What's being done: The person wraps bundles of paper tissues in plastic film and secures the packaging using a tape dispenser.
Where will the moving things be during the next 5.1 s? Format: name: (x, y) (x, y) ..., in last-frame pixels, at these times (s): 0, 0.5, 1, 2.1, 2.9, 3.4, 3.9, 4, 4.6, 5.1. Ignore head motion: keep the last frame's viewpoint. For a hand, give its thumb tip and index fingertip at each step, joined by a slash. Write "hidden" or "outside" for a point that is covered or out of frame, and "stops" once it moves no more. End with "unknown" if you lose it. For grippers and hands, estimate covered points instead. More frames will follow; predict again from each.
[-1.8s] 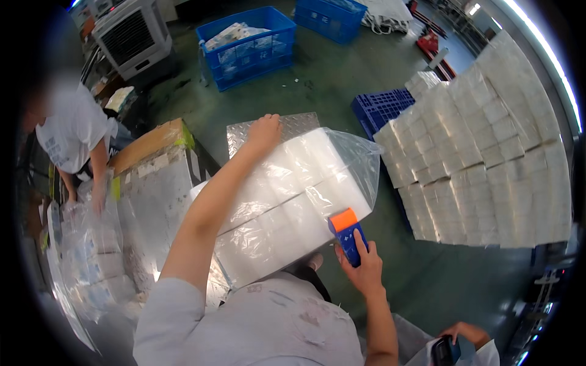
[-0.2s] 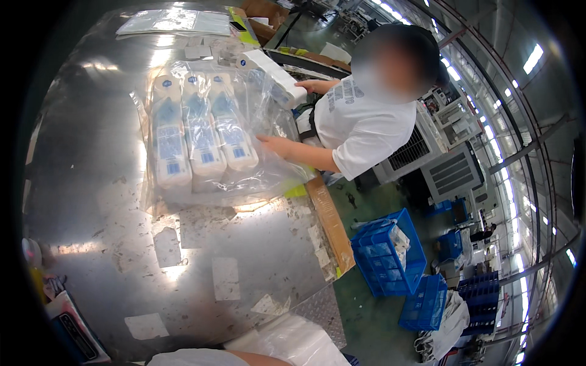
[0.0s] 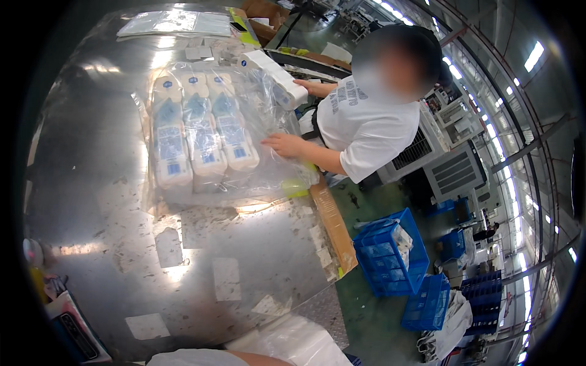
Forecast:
plastic-wrapped white tissue bundle: (298, 344) (299, 349) (303, 358) outside stops

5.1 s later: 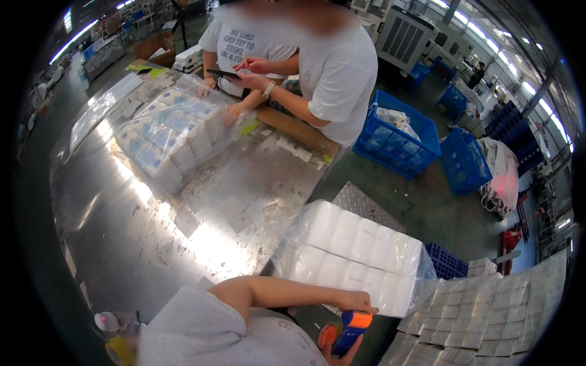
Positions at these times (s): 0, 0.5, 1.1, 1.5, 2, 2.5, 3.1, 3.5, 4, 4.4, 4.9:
blue and orange tape dispenser: (351, 330) (351, 330) (350, 330) (337, 349) (332, 330) (339, 325) (332, 344) (332, 342) (340, 331) (344, 333) (334, 341)
left hand: (379, 311)/(355, 315) (377, 311)/(355, 315) (379, 308)/(356, 312) (397, 201)/(381, 202) (351, 222)/(348, 219) (367, 302)/(378, 291) (344, 321)/(370, 307) (346, 319)/(372, 304) (355, 310)/(374, 303) (356, 311)/(374, 304) (356, 313)/(374, 311)
right hand: (327, 342)/(361, 334) (325, 342)/(362, 333) (326, 341)/(364, 331) (318, 361)/(346, 354) (313, 341)/(340, 333) (321, 336)/(349, 327) (312, 358)/(332, 351) (317, 350)/(338, 341) (342, 333)/(349, 327) (346, 329)/(349, 322) (317, 360)/(321, 356)

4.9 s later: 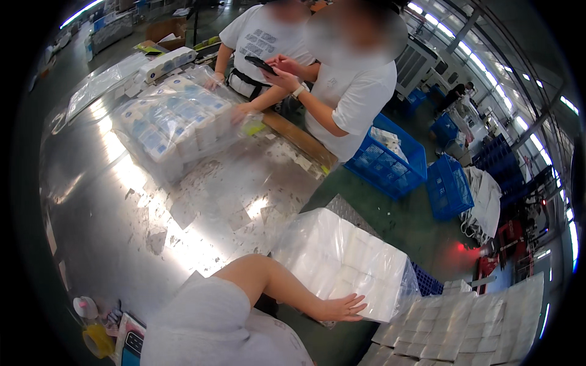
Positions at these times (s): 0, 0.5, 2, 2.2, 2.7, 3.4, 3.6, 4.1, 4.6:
blue and orange tape dispenser: (317, 345) (307, 351) (421, 270) (416, 262) (414, 258) (413, 253) (414, 264) (409, 295) (404, 286)
left hand: (343, 317)/(360, 316) (342, 316)/(361, 317) (390, 296)/(396, 284) (389, 298)/(391, 284) (375, 295)/(382, 283) (366, 297)/(374, 286) (362, 300)/(372, 289) (363, 302)/(374, 289) (358, 291)/(368, 276)
right hand: (297, 363)/(300, 359) (302, 358)/(307, 359) (419, 274)/(414, 263) (417, 267)/(410, 255) (415, 263)/(404, 252) (414, 256)/(405, 250) (415, 267)/(407, 260) (419, 299)/(408, 286) (403, 291)/(393, 279)

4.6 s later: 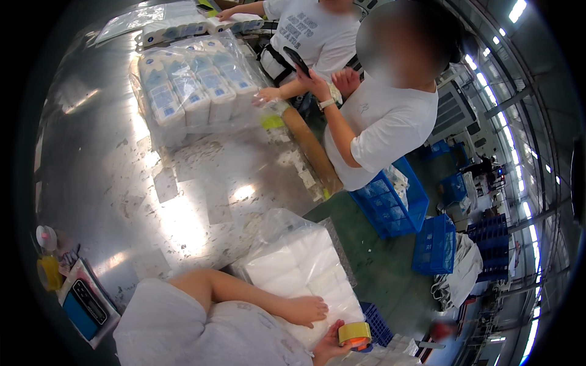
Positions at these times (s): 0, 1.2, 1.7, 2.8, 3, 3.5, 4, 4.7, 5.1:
blue and orange tape dispenser: (355, 336) (350, 330) (350, 329) (321, 251) (311, 248) (305, 249) (305, 251) (328, 287) (327, 285)
plastic-wrapped white tissue bundle: (300, 285) (300, 288) (297, 288) (296, 301) (293, 295) stops
left hand: (310, 327)/(325, 316) (311, 275)/(316, 270) (306, 291)/(307, 287) (300, 236)/(298, 237) (314, 217)/(306, 239) (316, 223)/(310, 235) (315, 225)/(305, 238) (302, 230)/(288, 236) (297, 236)/(287, 241)
right hand: (352, 340)/(348, 325) (347, 336)/(350, 325) (347, 337)/(349, 325) (311, 266)/(332, 257) (303, 264)/(327, 254) (298, 270)/(325, 251) (300, 273)/(325, 251) (323, 304)/(336, 283) (322, 301)/(335, 283)

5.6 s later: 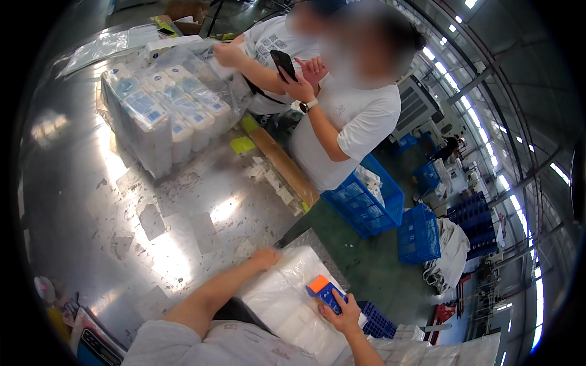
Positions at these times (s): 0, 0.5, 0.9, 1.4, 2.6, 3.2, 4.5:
left hand: (281, 252)/(273, 256) (305, 263)/(287, 264) (302, 271)/(288, 260) (302, 274)/(287, 258) (302, 275)/(288, 261) (305, 279)/(290, 258) (304, 278)/(294, 254)

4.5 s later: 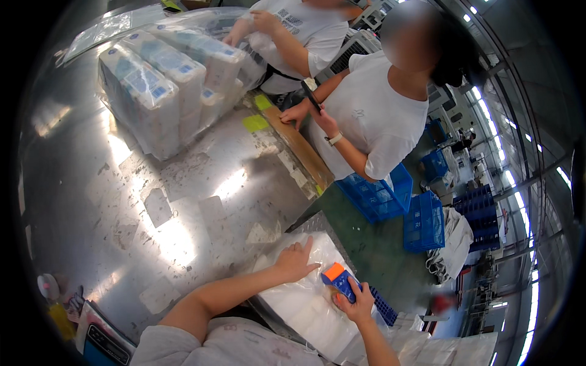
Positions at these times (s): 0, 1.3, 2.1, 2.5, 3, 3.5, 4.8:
blue and orange tape dispenser: (342, 281) (333, 276) (382, 336) (360, 331) (387, 339) (359, 333) (306, 314)
plastic-wrapped white tissue bundle: (312, 293) (302, 287) (304, 290) (302, 287) (302, 287) (304, 287) (312, 286)
left hand: (317, 266)/(307, 241) (358, 347)/(367, 338) (338, 331)/(346, 316) (349, 332)/(355, 320) (383, 314)/(369, 322) (360, 302)/(343, 315) (303, 283)/(291, 298)
right hand: (339, 296)/(350, 279) (331, 287)/(340, 268) (379, 347)/(386, 334) (360, 332)/(365, 326) (381, 353)/(391, 341) (353, 348)/(369, 332) (304, 334)/(320, 313)

